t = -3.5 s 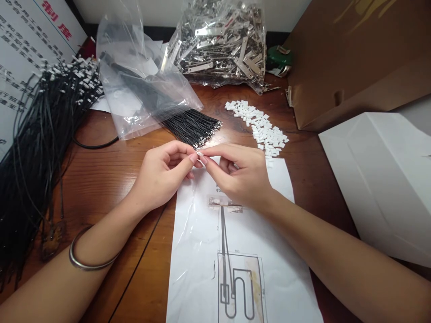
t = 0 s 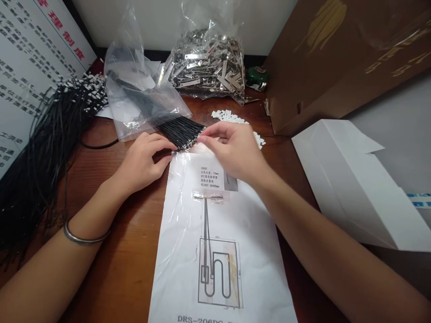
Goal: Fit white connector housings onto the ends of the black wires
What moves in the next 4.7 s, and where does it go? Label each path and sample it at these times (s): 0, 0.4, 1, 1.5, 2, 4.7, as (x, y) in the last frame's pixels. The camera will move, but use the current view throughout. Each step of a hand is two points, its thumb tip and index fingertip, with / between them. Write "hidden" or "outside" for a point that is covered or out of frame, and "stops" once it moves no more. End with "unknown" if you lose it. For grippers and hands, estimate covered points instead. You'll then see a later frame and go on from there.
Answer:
small white connector housing: (198, 139) (184, 141) (185, 142) (184, 142) (205, 123) hidden
left hand: (172, 155)/(178, 153) (175, 153)/(179, 154) (174, 142)/(180, 141) (181, 164)/(195, 160) (180, 168)/(186, 165) (148, 122)/(149, 126)
right hand: (201, 138)/(200, 140) (186, 144)/(183, 143) (187, 145)/(183, 144) (188, 144)/(183, 145) (210, 127)/(203, 127) outside

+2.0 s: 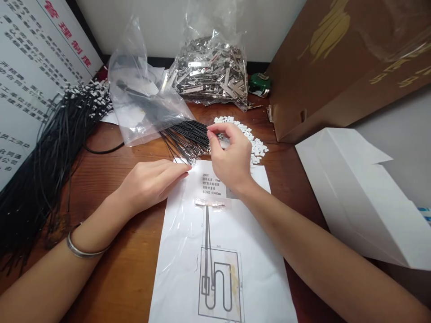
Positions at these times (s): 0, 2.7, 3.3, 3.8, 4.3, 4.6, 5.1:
thin black wire: hidden (126, 215) (127, 234) (127, 234) (125, 238) (124, 238) (135, 238)
small white connector housing: (207, 130) hidden (181, 153) (179, 153) (175, 157) (178, 153) (180, 151)
left hand: (182, 175)/(188, 173) (151, 130)/(152, 133) (180, 154)/(183, 159) (176, 154)/(179, 165) (176, 156)/(173, 166) (179, 158)/(178, 163) (181, 155)/(181, 164)
right hand: (212, 135)/(206, 134) outside (180, 152)/(184, 149) (179, 153)/(182, 153) (177, 156)/(178, 156) (179, 153)/(179, 150) (180, 151)/(181, 151)

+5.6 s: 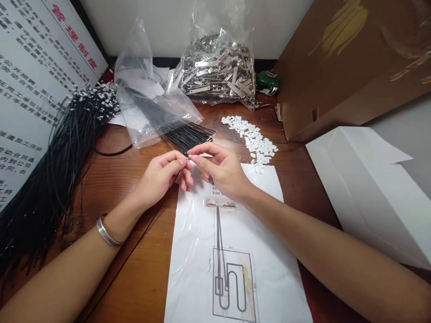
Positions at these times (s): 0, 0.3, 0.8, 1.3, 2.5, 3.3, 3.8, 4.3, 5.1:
thin black wire: (141, 239) (139, 238) (131, 239) (127, 244) (137, 243) (138, 244) (142, 245) stops
left hand: (191, 160)/(190, 170) (190, 158)/(192, 166) (192, 159)/(194, 167) (188, 159)/(186, 164) (191, 159)/(182, 158) (190, 156)/(184, 161) (195, 162)/(188, 165) stops

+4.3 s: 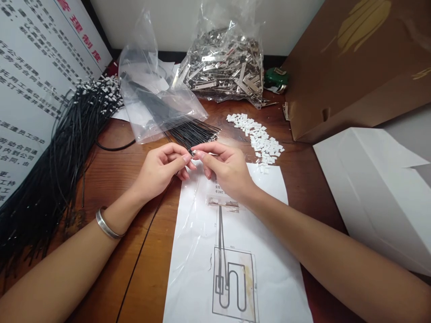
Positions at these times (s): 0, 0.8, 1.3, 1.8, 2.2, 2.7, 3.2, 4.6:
thin black wire: (144, 240) (144, 240) (143, 241) (144, 241) (144, 242) (140, 242) stops
small white connector housing: (193, 153) (194, 155) (195, 156) (195, 157) (195, 160) stops
right hand: (194, 152)/(192, 153) (193, 152)/(198, 157) (196, 153)/(198, 159) (196, 153)/(199, 158) (195, 154)/(200, 160) (196, 158)/(201, 162) (191, 162)/(200, 167) (194, 161)/(202, 165)

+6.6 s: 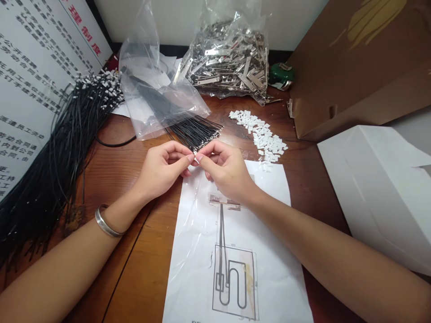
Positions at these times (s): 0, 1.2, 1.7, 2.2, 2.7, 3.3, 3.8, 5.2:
thin black wire: hidden hidden hidden hidden (169, 133) (166, 215) (170, 233) (165, 233)
left hand: (202, 158)/(192, 159) (88, 109)/(71, 82) (176, 157)/(181, 157) (173, 152)/(172, 156) (183, 157)/(188, 159) (169, 111)/(168, 106) (192, 142)/(184, 139) (206, 160)/(197, 162)
right hand: (193, 155)/(200, 160) (229, 129)/(231, 132) (224, 127)/(228, 135) (218, 132)/(219, 139) (201, 146)/(202, 150) (162, 297)/(135, 266) (211, 185)/(208, 202) (201, 153)/(200, 150)

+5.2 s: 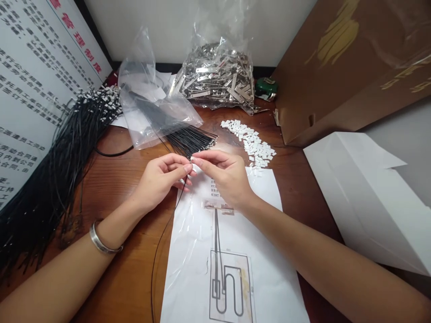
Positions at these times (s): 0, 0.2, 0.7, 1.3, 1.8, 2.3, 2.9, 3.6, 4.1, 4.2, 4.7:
small white connector housing: (192, 160) (192, 160) (191, 161) (190, 162) (191, 162) (191, 162) (193, 160) (195, 159) (194, 158) (195, 157) (203, 149)
right hand: (194, 161)/(193, 158) (193, 161)/(193, 159) (192, 162)/(191, 161) (191, 164)/(191, 164) (192, 163)/(192, 163) (193, 162)/(193, 163) (195, 161)/(194, 161) (196, 158)/(196, 159) (193, 160)/(195, 160) (195, 157)/(197, 159) (204, 150)/(202, 151)

